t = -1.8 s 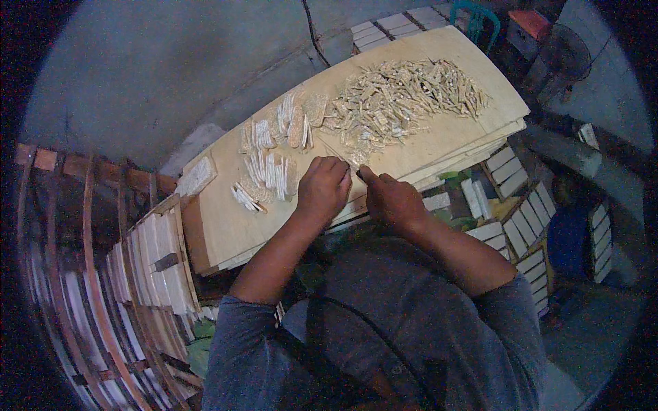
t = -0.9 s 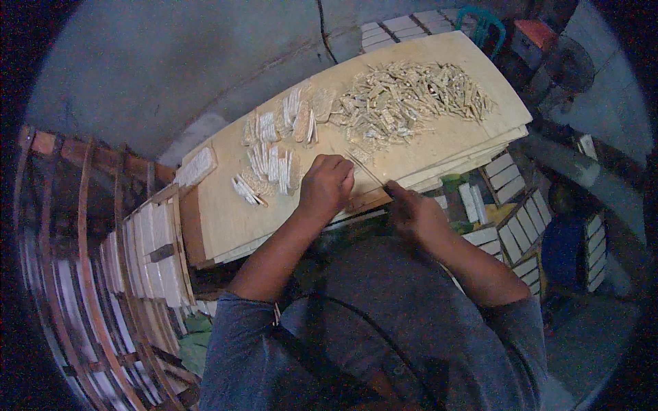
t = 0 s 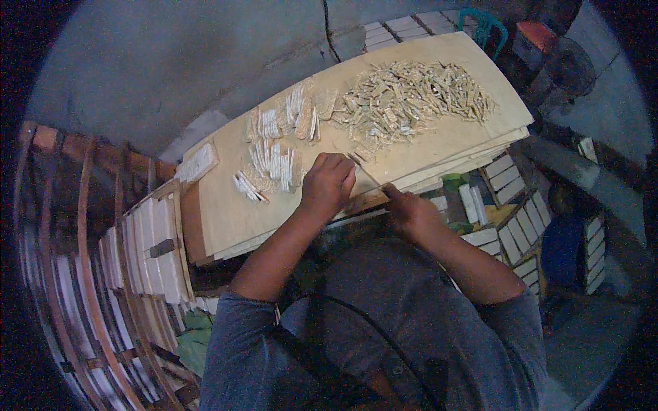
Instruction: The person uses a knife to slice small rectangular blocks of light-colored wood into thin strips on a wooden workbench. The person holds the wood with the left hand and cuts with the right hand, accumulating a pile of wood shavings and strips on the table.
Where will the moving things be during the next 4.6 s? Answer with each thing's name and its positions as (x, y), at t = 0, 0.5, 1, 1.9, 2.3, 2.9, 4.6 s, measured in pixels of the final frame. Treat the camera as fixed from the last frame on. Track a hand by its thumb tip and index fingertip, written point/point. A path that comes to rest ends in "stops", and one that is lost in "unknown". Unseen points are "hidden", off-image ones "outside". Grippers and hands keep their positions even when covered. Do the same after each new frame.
knife with black and yellow handle: (376, 183) (369, 178) (365, 175) (361, 172) (382, 191) (379, 189) (426, 132)
small stack of pale slices: (353, 174) (352, 175) (351, 176) (349, 176) (350, 174) (349, 179) (337, 173)
left hand: (349, 174)/(349, 167) (349, 175)/(348, 167) (349, 177)/(349, 169) (345, 178)/(346, 169) (349, 178)/(346, 171) (346, 181)/(346, 170) (362, 119)/(348, 96)
right hand: (395, 214)/(386, 184) (388, 208)/(380, 182) (384, 206)/(377, 180) (384, 203)/(373, 176) (401, 223)/(395, 193) (401, 217)/(394, 192) (440, 156)/(434, 134)

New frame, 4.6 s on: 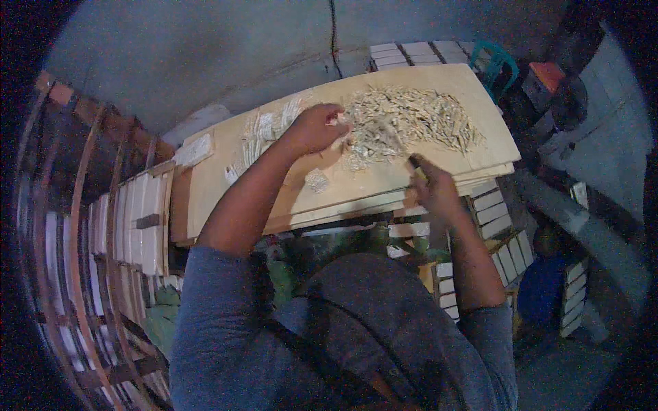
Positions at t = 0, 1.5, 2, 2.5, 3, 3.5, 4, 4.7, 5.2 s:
knife with black and yellow handle: (407, 155) (337, 178) (357, 202) (336, 182) (334, 179) (335, 182) (344, 189) (331, 185) (366, 181)
small stack of pale slices: (317, 182) (331, 186) (334, 187) (330, 189) (329, 188) stops
left hand: (347, 135)/(339, 112) (330, 186)/(330, 178) (330, 189)/(330, 181) (327, 187)/(328, 182) (326, 189)/(327, 181) stops
right hand: (416, 180)/(415, 159) (354, 206)/(350, 182) (372, 231)/(367, 204) (354, 216)/(350, 189) (351, 213)/(348, 188) (355, 215)/(351, 190) (359, 221)/(355, 196) (352, 217)/(347, 193) (380, 209)/(377, 186)

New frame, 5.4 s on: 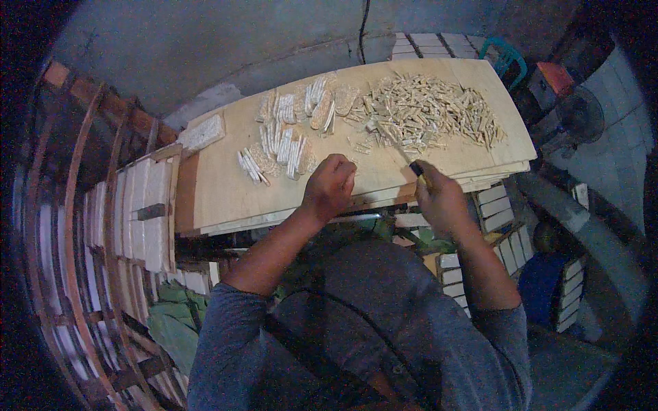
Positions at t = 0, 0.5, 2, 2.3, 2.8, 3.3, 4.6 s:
knife with black and yellow handle: (407, 159) (381, 183) (370, 181) stops
left hand: (350, 177)/(353, 170) (346, 170)/(336, 162) (350, 166)/(344, 177) (354, 170)/(346, 178) (354, 165)/(346, 174) (358, 165)/(348, 174) (349, 168)/(348, 175)
right hand: (416, 186)/(417, 165) (397, 207)/(393, 187) (384, 205)/(381, 184) (386, 209)/(383, 189) (387, 208)/(385, 186) (387, 212)/(384, 189) (384, 209)/(380, 186)

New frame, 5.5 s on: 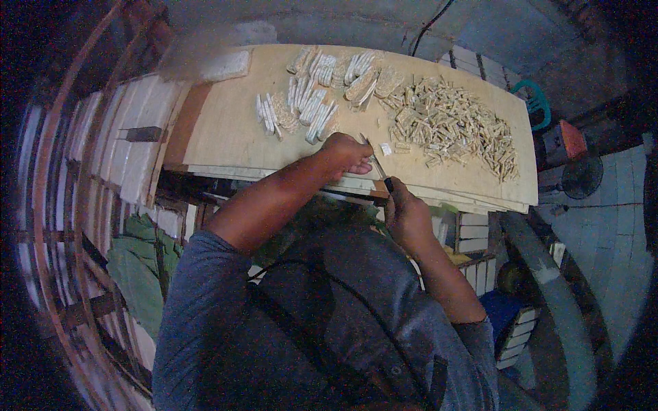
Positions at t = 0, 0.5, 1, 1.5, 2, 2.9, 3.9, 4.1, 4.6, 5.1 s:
knife with black and yellow handle: (383, 175) (431, 145) (416, 154) (394, 161) (400, 167) (421, 175) (409, 168) (413, 171) (401, 168) (406, 171)
small stack of pale slices: (368, 160) (379, 150) hidden hidden hidden hidden hidden hidden hidden hidden
stack of long white-edged slices: (321, 121) (321, 121) (321, 121) (326, 118) (332, 116) (360, 140) (374, 154) (360, 144) (364, 141) (370, 140)
left hand: (371, 150)/(367, 156) (381, 142)/(376, 149) (326, 139)/(298, 111) (332, 136)/(314, 116) (338, 128)/(319, 108) (356, 153)/(349, 129) (375, 166)/(364, 141) (364, 149)/(349, 129) (342, 126)/(342, 129) (375, 155)/(366, 119)
right hand: (389, 200)/(391, 179) (432, 172)/(435, 155) (420, 179)/(422, 163) (405, 185)/(405, 165) (409, 193)/(411, 173) (424, 200)/(429, 180) (409, 194)/(414, 176) (414, 195)/(419, 176) (406, 194)/(408, 176) (410, 197)/(414, 176)

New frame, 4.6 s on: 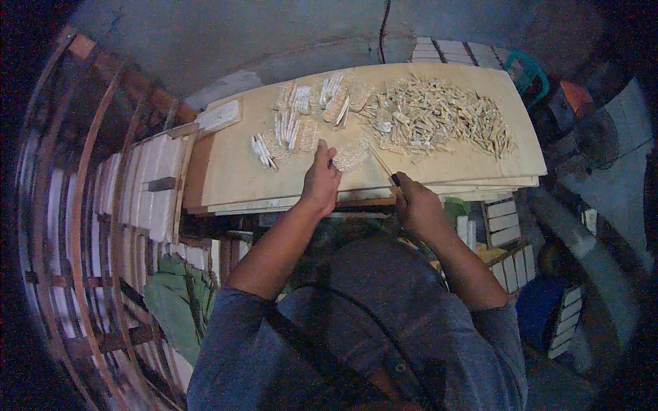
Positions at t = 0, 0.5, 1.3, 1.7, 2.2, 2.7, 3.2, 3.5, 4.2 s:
knife with black and yellow handle: (390, 172) (395, 173) (394, 179) (403, 170) (397, 179) (380, 159) (392, 186) (390, 169) (369, 156)
stack of long white-edged slices: (351, 155) (355, 153) (355, 154) (358, 153) (357, 156) (363, 155) (366, 159) stops
left hand: (326, 146)/(333, 150) (365, 166)/(351, 135) (354, 170)/(343, 148) (369, 164)/(353, 145) (368, 167)/(352, 147) (365, 165)/(368, 153) (364, 169)/(368, 156) (362, 168)/(365, 157) (362, 166)/(363, 158)
right hand: (399, 196)/(399, 178) (404, 198)/(404, 177) (401, 201)/(401, 182) (409, 193)/(412, 173) (404, 202)/(407, 182) (391, 187)/(389, 161) (399, 212)/(399, 187) (396, 199)/(397, 171) (383, 195)/(382, 167)

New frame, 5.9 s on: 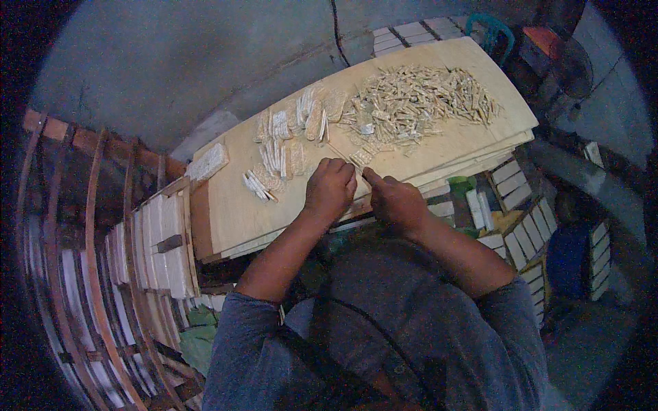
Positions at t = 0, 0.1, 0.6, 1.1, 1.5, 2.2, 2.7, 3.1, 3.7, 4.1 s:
knife with black and yellow handle: (357, 166) (372, 181) (362, 175) (357, 174) (374, 184) (401, 156) (466, 161) (479, 174) (485, 187) (490, 192)
stack of long white-edged slices: (354, 173) (355, 176) (353, 178) (352, 179) (351, 182) (351, 179) (340, 177) hidden hidden hidden
left hand: (352, 178)/(351, 172) (353, 180)/(351, 172) (349, 183)/(350, 174) (349, 184)/(348, 175) (348, 185)/(347, 178) (352, 181)/(346, 171) (371, 147)/(354, 115) (420, 83)/(410, 65) (438, 72)/(428, 61) (445, 66)/(437, 60)
right hand: (381, 201)/(371, 171) (391, 212)/(382, 185) (383, 209)/(374, 181) (382, 209)/(371, 178) (392, 214)/(383, 186) (417, 181)/(410, 155) (472, 186)/(475, 160) (486, 205)/(491, 181) (491, 214)/(495, 193) (493, 221)/(496, 200)

